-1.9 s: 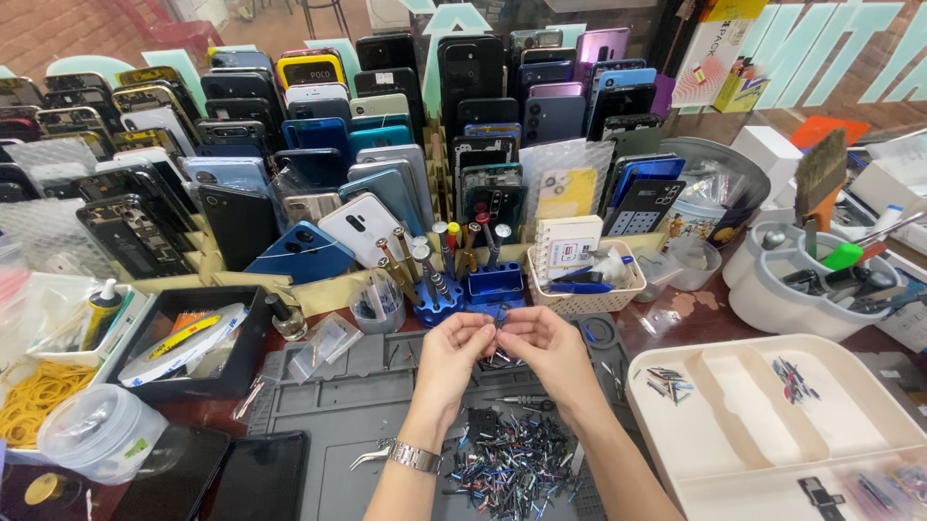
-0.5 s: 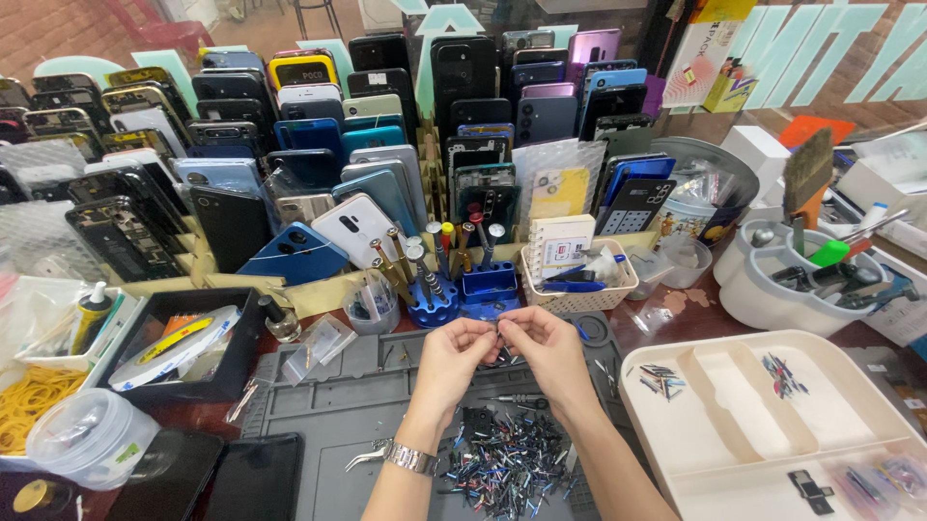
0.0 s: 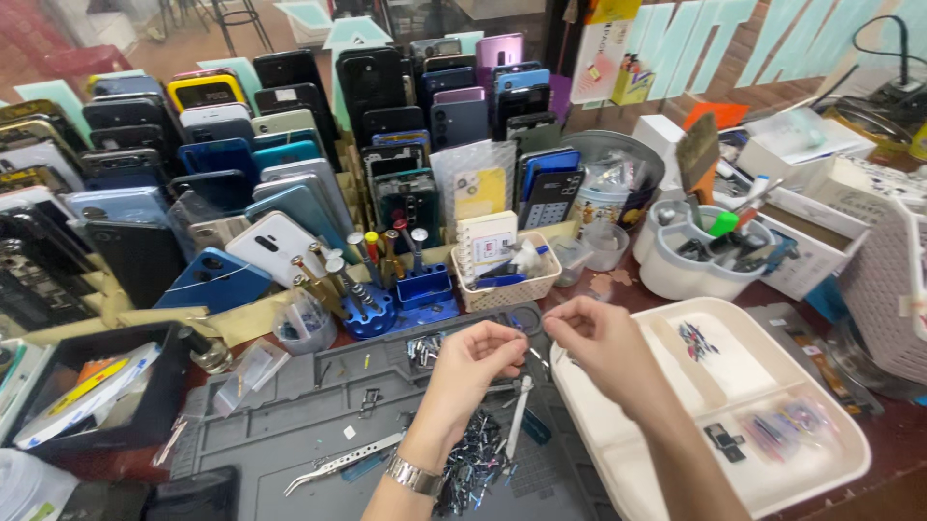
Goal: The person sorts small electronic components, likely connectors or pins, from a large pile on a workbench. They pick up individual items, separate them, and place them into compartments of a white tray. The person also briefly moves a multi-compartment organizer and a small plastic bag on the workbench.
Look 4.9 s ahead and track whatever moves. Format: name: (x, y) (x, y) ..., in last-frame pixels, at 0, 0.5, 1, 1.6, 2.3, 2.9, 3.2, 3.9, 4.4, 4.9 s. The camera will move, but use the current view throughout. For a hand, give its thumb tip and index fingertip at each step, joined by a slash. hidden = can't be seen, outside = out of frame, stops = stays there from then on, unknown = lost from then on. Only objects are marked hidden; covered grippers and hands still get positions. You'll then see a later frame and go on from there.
small bunch of thin metal pins: (532, 352) (604, 354) (694, 365) (621, 333) (562, 357) hidden hidden hidden hidden hidden
left hand: (519, 343)/(523, 340) (601, 365)/(600, 359) (692, 373)/(686, 366) (620, 347)/(620, 343) (554, 366)/(553, 360) (732, 457)/(735, 451) (726, 460)/(721, 455) (583, 386)/(579, 380) (456, 346)/(456, 339) (415, 352)/(412, 349)
right hand: (546, 325)/(547, 327) (603, 365)/(605, 347) (698, 347)/(718, 328) (632, 335)/(629, 328) (572, 357)/(567, 348) (745, 448)/(734, 441) (736, 445)/(734, 438) (600, 388)/(605, 385) (503, 358)/(503, 347) (448, 358)/(452, 343)

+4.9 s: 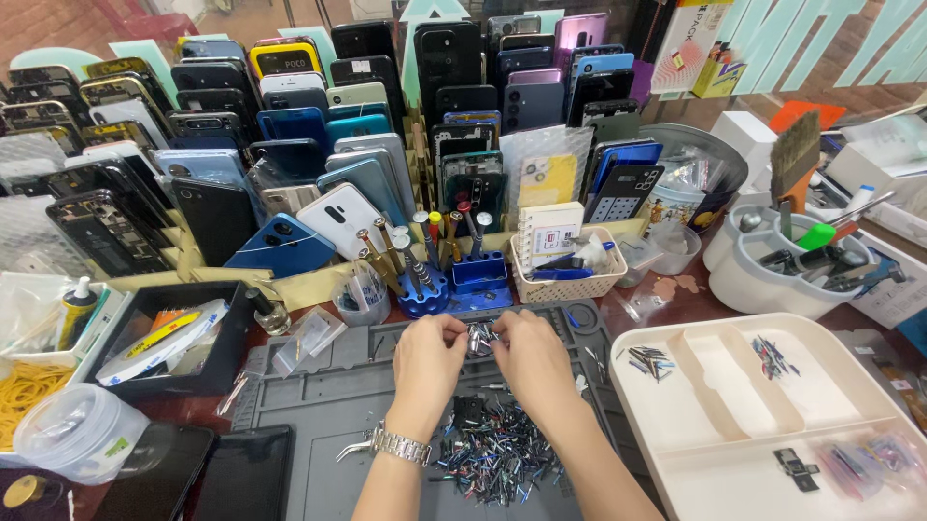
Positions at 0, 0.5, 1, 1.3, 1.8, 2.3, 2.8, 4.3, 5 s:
tiny silver pin: hidden hidden (474, 331) (476, 316) (484, 320) (494, 319) (683, 402) hidden hidden
left hand: (464, 335)/(461, 332) (466, 336)/(459, 331) (480, 326)/(474, 324) (467, 314)/(468, 313) (477, 319)/(476, 314) (484, 319)/(487, 314) (673, 404)/(671, 398) (469, 322)/(465, 321) (464, 328)/(459, 323)
right hand: (497, 345)/(501, 331) (483, 337)/(493, 333) (489, 342)/(492, 331) (494, 324)/(494, 321) (488, 328)/(496, 327) (500, 327)/(505, 322) (691, 410)/(692, 404) (514, 359)/(515, 342) (481, 338)/(487, 332)

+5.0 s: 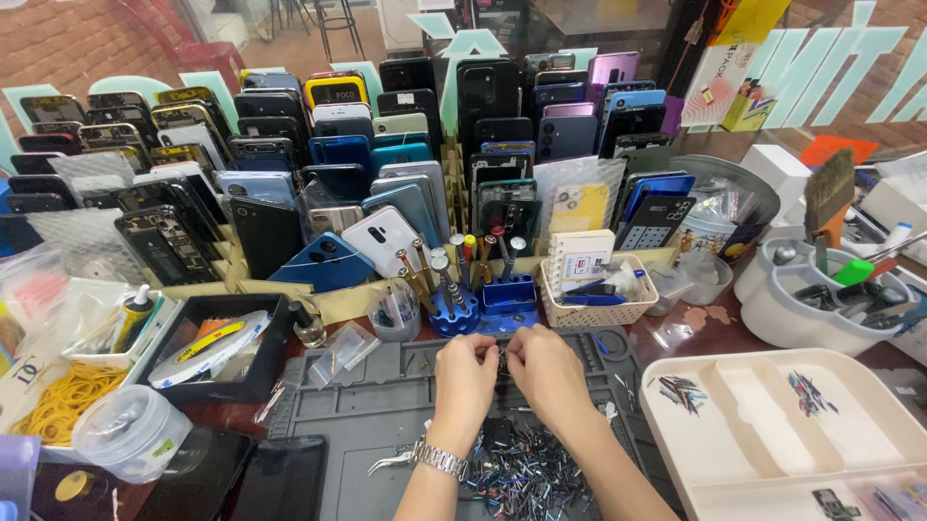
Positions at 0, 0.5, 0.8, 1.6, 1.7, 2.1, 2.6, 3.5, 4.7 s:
left hand: (494, 346)/(489, 342) (512, 338)/(510, 337) (505, 338)/(507, 340) (504, 340)/(507, 339) (504, 340)/(507, 337) (496, 336)/(501, 332) (499, 337)/(502, 335) (815, 503)/(812, 495) (494, 352)/(490, 349)
right hand: (511, 357)/(518, 352) (513, 342)/(518, 345) (513, 347)/(513, 344) (514, 348)/(513, 342) (513, 346)/(513, 341) (524, 340)/(520, 340) (518, 344)/(520, 344) (842, 513)/(846, 512) (538, 366)/(543, 355)

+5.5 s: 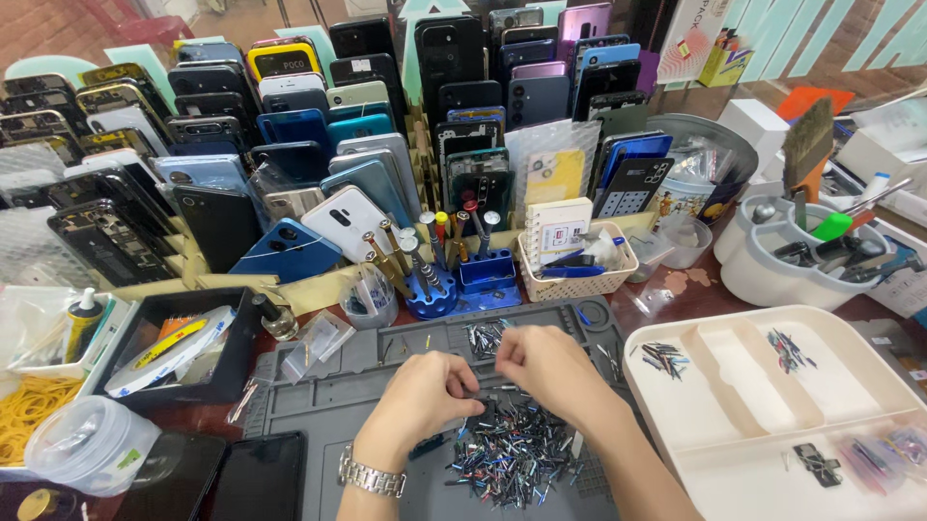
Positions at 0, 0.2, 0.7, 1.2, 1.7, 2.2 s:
small square black and silver component: (481, 412) (481, 411) (483, 409) (491, 388) (510, 411) (789, 481)
left hand: (476, 413)/(465, 394) (473, 415)/(466, 402) (470, 413)/(466, 400) (477, 368)/(475, 394) (498, 397)/(498, 408) (760, 472)/(751, 467)
right hand: (501, 367)/(506, 360) (494, 410)/(499, 397) (491, 423)/(497, 401) (507, 412)/(516, 402) (519, 436)/(515, 389) (790, 501)/(779, 458)

